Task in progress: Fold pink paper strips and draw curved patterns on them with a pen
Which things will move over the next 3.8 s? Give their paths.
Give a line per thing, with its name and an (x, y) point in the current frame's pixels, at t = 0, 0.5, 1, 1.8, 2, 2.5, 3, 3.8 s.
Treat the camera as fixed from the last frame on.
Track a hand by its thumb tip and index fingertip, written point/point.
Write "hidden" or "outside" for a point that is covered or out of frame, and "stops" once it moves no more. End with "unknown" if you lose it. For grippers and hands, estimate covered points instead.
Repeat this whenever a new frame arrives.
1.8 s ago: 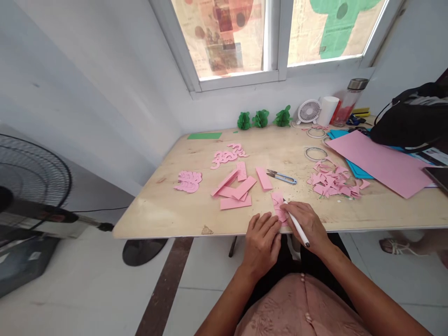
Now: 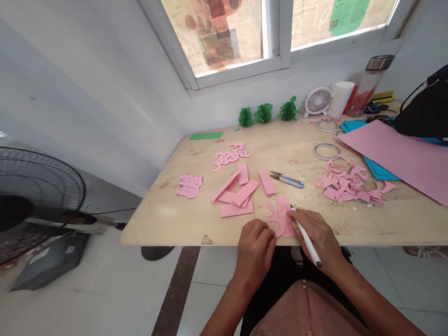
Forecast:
white pen: (306, 238) (305, 240) (313, 237) (305, 245) (304, 244) (296, 239) (293, 199) (299, 219)
curvy pink paper template: (277, 219) (256, 209) (258, 219) stops
folded pink paper strip: (286, 215) (283, 214) (282, 212) (278, 210) (279, 209) (276, 207) (280, 175) (275, 171)
folded pink paper strip: (267, 181) (267, 181) (265, 177) (264, 178) (264, 180) (263, 191) (261, 195) (279, 203)
left hand: (271, 234)/(276, 238) (256, 217)/(262, 215) (263, 195)/(269, 196) (261, 189)/(264, 194) (258, 190)/(262, 194) (255, 206)/(260, 206) (251, 211)/(258, 209) (275, 222)/(282, 224)
right hand: (293, 225)/(285, 214) (293, 226)/(285, 217) (297, 222)/(288, 212) (295, 232)/(283, 221) (297, 230)/(286, 218) (285, 229)/(275, 218) (292, 191)/(284, 188) (287, 209)/(284, 195)

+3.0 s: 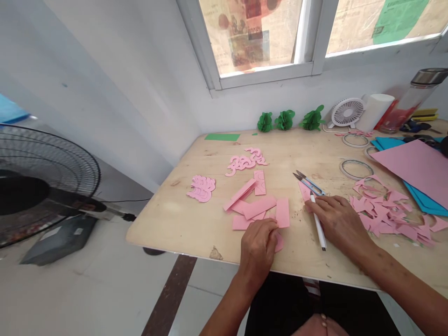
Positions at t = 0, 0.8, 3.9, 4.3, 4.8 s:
white pen: (318, 222) (330, 251) (318, 227) (311, 219) (330, 266)
folded pink paper strip: (283, 213) (303, 225) (294, 211) (294, 205) (304, 242)
curvy pink paper template: hidden hidden (217, 197) (269, 237) (298, 249)
left hand: (271, 231)/(280, 230) (299, 249)/(308, 253) (215, 197)/(207, 200) (269, 236)/(259, 239) (300, 253)/(290, 255)
right hand: (317, 212)/(306, 207) (314, 236)/(311, 218) (316, 217)/(306, 207) (317, 210)/(310, 202) (332, 255)/(326, 243)

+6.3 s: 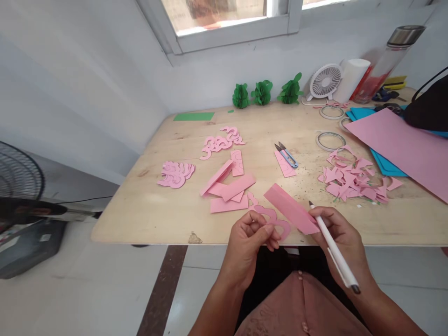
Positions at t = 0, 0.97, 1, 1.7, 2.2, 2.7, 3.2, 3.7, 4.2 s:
white pen: (334, 248) (346, 252) (344, 251) (298, 237) (312, 242) (312, 250) (311, 257) (311, 256) (305, 237)
folded pink paper strip: (290, 208) (292, 222) (292, 222) (278, 210) (284, 210) (285, 211) (285, 210) stops
curvy pink paper template: (275, 222) (288, 222) (288, 222) (279, 214) (283, 212) (283, 212) stops
left hand: (278, 225)/(265, 229) (287, 221)/(273, 214) (287, 222)/(273, 213) (274, 233)/(282, 223) (279, 234)/(285, 222) (280, 229)/(285, 225) (283, 227)/(288, 222) stops
right hand: (304, 225)/(309, 217) (307, 229)/(306, 222) (306, 229)/(306, 221) (288, 216)/(284, 212) (301, 226)/(297, 216) (301, 233)/(295, 222) (302, 238)/(294, 229) (303, 238)/(294, 228) (297, 224)/(290, 212)

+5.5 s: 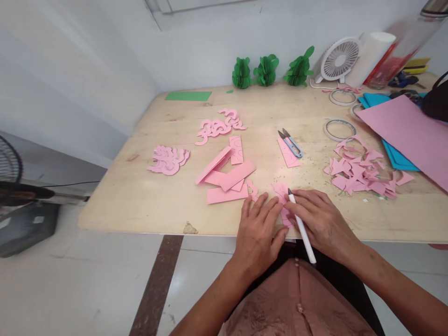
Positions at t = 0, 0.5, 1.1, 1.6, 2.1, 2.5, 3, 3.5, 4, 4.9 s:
left hand: (283, 226)/(285, 205) (281, 225)/(282, 205) (280, 226)/(282, 204) (280, 227)/(283, 207) (280, 227)/(285, 216) (281, 227)/(284, 221) stops

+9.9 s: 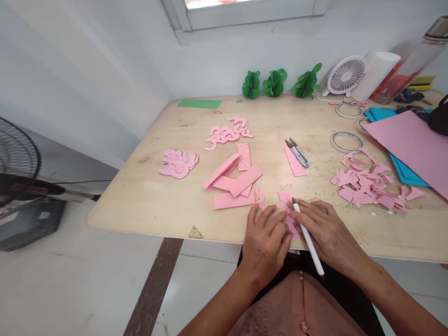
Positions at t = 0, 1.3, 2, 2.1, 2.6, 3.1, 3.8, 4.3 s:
white pen: (308, 236) (307, 236) (308, 237) (308, 237) (308, 237) (307, 237) (307, 237) (327, 201)
left hand: (287, 231)/(291, 235) (281, 228)/(286, 231) (289, 229)/(291, 214) (289, 229)/(290, 214) (288, 229)/(291, 208) (290, 230)/(290, 206) (290, 230)/(291, 207) (290, 229)/(290, 210)
right hand: (300, 226)/(285, 210) (298, 225)/(285, 213) (298, 226)/(284, 211) (299, 226)/(284, 211) (298, 226)/(284, 212) (297, 226)/(283, 211) (297, 226)/(283, 212) (300, 197)/(292, 192)

